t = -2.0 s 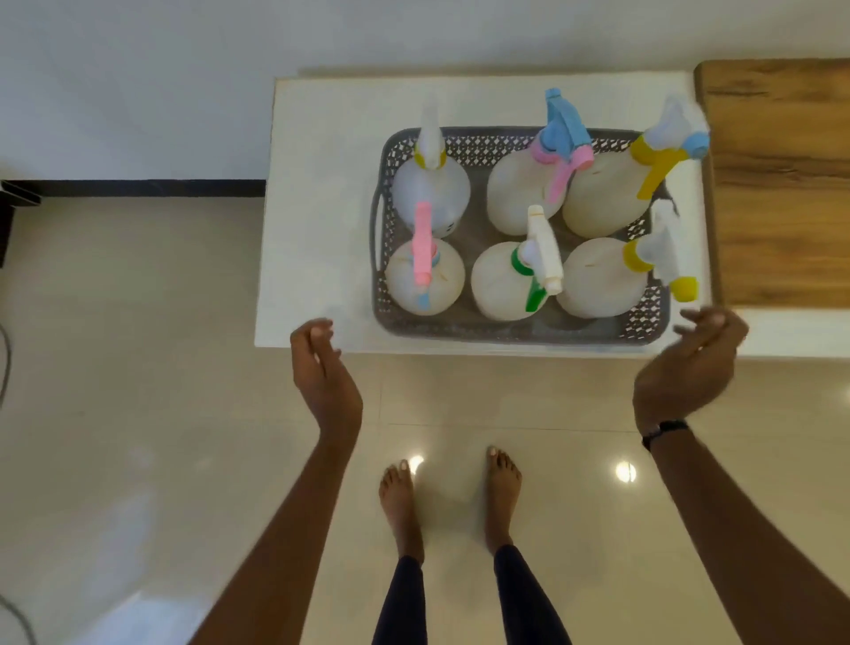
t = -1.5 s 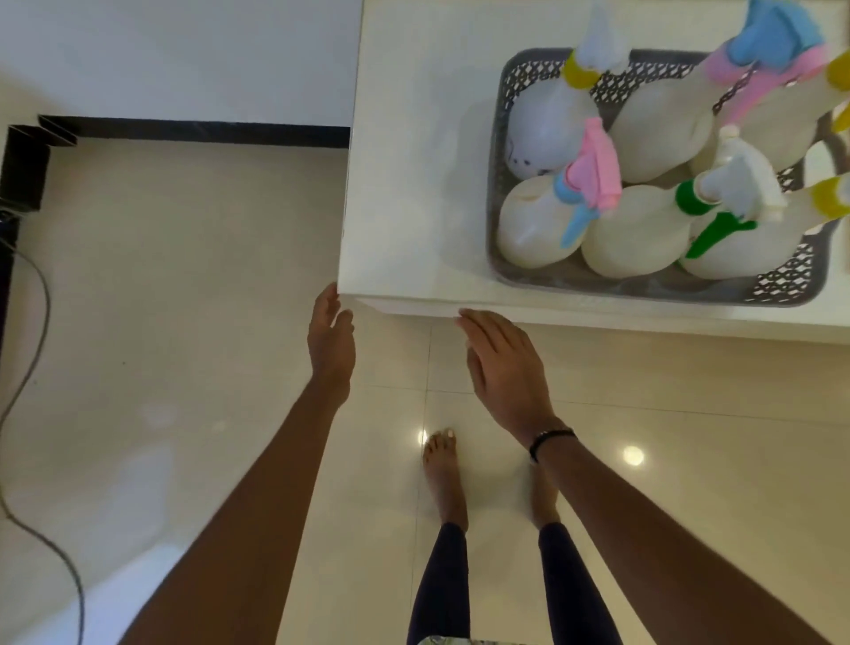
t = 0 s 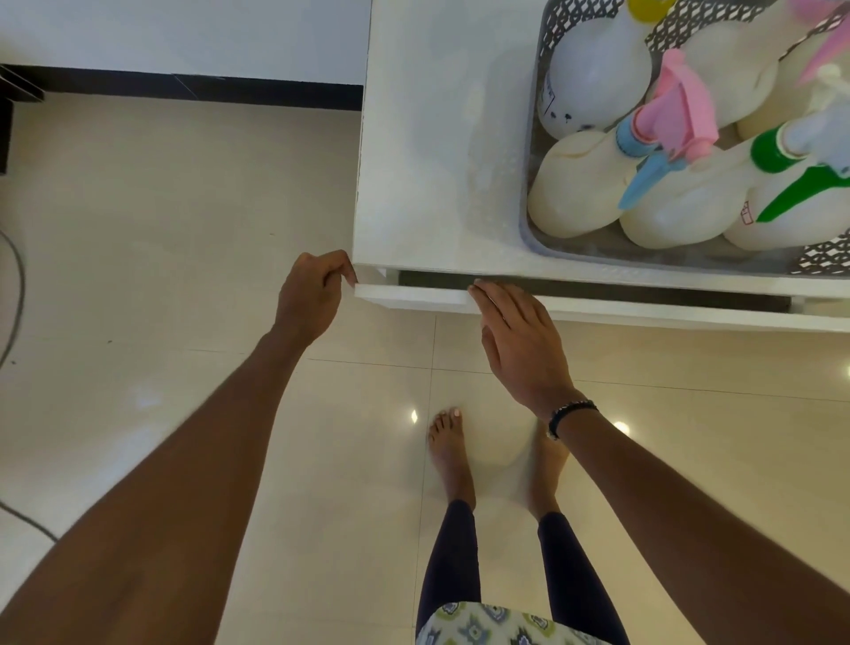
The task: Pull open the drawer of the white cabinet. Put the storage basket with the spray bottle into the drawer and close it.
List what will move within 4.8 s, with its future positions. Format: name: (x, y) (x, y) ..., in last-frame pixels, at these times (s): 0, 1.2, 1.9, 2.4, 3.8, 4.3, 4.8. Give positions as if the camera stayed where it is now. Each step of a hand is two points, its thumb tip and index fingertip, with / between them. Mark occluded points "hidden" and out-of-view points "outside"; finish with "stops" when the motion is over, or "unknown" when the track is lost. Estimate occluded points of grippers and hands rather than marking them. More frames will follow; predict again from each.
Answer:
gray storage basket with six spray bottles: (711, 126) (711, 126) (711, 126) (711, 126) (684, 145) (670, 149) (682, 217)
white cabinet drawer: (598, 301) (605, 371) (604, 402) (603, 409) (635, 418) stops
left hand: (322, 274)/(351, 281) (553, 437)/(523, 397) (546, 494)/(517, 451) (548, 519)/(518, 471) (562, 160)/(552, 157) (555, 136)/(560, 132) (541, 212)/(543, 190)
right hand: (490, 324)/(481, 288) (610, 422)/(614, 390) (599, 481)/(605, 445) (597, 502)/(605, 464) outside outside outside

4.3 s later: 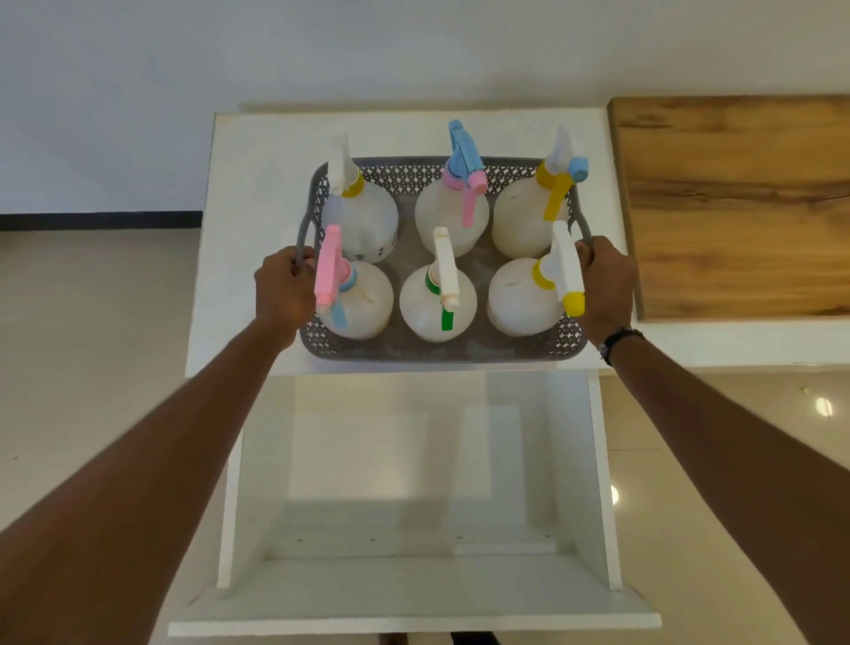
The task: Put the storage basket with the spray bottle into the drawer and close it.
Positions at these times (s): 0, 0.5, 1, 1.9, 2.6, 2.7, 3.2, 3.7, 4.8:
gray storage basket with six spray bottles: (444, 258) (441, 316) (423, 544) (416, 467) (408, 437) (410, 437) (416, 438) (427, 483) (427, 483)
white cabinet drawer: (418, 492) (418, 492) (418, 492) (418, 492) (418, 492) (418, 492) (418, 492) (418, 492) (436, 466)
left hand: (316, 265)/(322, 261) (293, 327)/(299, 308) (265, 537)/(273, 535) (316, 473)/(322, 466) (320, 446)/(330, 437) (322, 446)/(330, 437) (336, 461)/(334, 452) (352, 527)/(344, 501) (407, 489)/(386, 448)
right hand: (590, 242)/(580, 259) (596, 293)/(588, 310) (608, 508)/(600, 513) (530, 454)/(528, 455) (510, 429)/(507, 431) (510, 429)/(509, 431) (525, 439)/(523, 432) (535, 509)/(537, 486) (463, 482)/(477, 442)

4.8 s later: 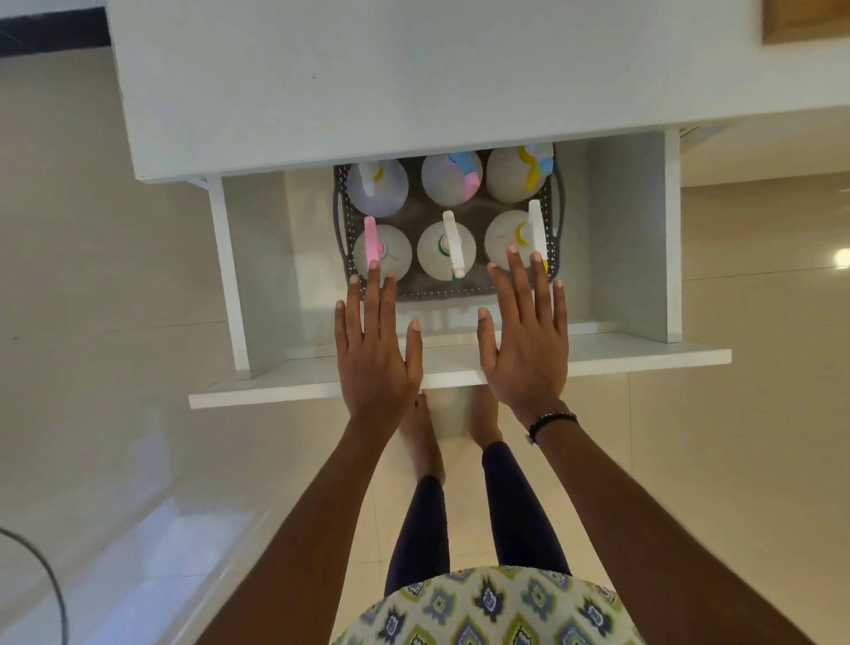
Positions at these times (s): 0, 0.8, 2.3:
white cabinet drawer: (454, 273) (444, 230) (426, 195)
left hand: (418, 319)/(389, 276) (398, 218)/(366, 163) (381, 181)/(370, 124)
right hand: (485, 306)/(501, 259) (476, 204)/(491, 150) (496, 170)/(460, 122)

